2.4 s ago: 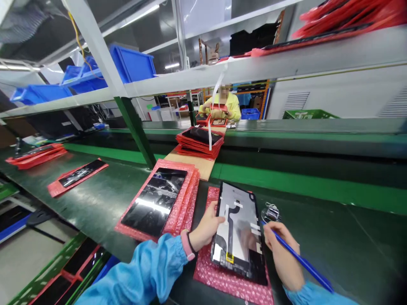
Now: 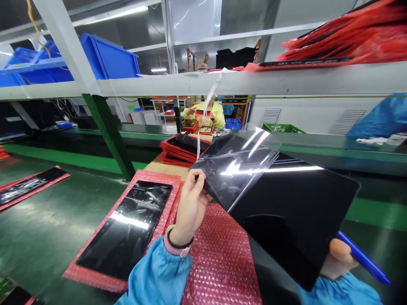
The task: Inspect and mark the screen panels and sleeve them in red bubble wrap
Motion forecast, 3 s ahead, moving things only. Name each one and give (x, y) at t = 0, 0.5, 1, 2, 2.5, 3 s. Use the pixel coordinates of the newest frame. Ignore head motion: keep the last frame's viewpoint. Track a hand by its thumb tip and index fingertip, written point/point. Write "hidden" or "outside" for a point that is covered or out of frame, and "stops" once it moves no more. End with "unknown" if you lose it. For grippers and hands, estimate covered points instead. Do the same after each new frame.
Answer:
black screen panel with clear film: (277, 203) (215, 173) (217, 172) (227, 185) (223, 209) (228, 222)
blue pen: hidden (274, 222) (295, 241) (329, 263) (357, 284) (359, 279)
left hand: (204, 174)/(203, 176) (174, 190)/(178, 189) (161, 184)/(165, 182) (170, 170)/(172, 168) (166, 172)/(168, 174) (175, 173)/(180, 177)

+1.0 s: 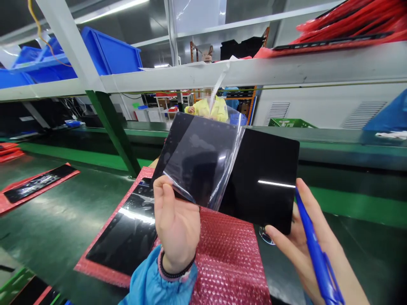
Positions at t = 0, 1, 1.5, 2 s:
black screen panel with clear film: (226, 169) (237, 184) (232, 210) (239, 224)
blue pen: (316, 247) (362, 277) outside (400, 297)
left hand: (166, 183)/(171, 181) (176, 167)/(178, 166) (171, 170)/(173, 172) (181, 170)/(186, 175)
right hand: (267, 224)/(296, 181) (284, 240)/(293, 197) (312, 250)/(315, 273) (288, 227)/(292, 254)

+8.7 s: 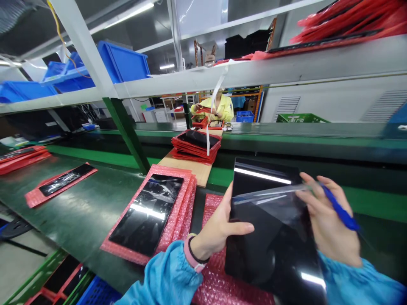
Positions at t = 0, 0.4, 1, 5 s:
black screen panel with clear film: (272, 230) (249, 245) (228, 258) (147, 217)
blue pen: (339, 208) (319, 235) (308, 238) hidden
red bubble wrap sleeve: (226, 258) (226, 258) (226, 258) (152, 216)
right hand: (299, 190)/(321, 179) (293, 216)/(293, 208) (286, 222)/(285, 210) (173, 202)/(172, 203)

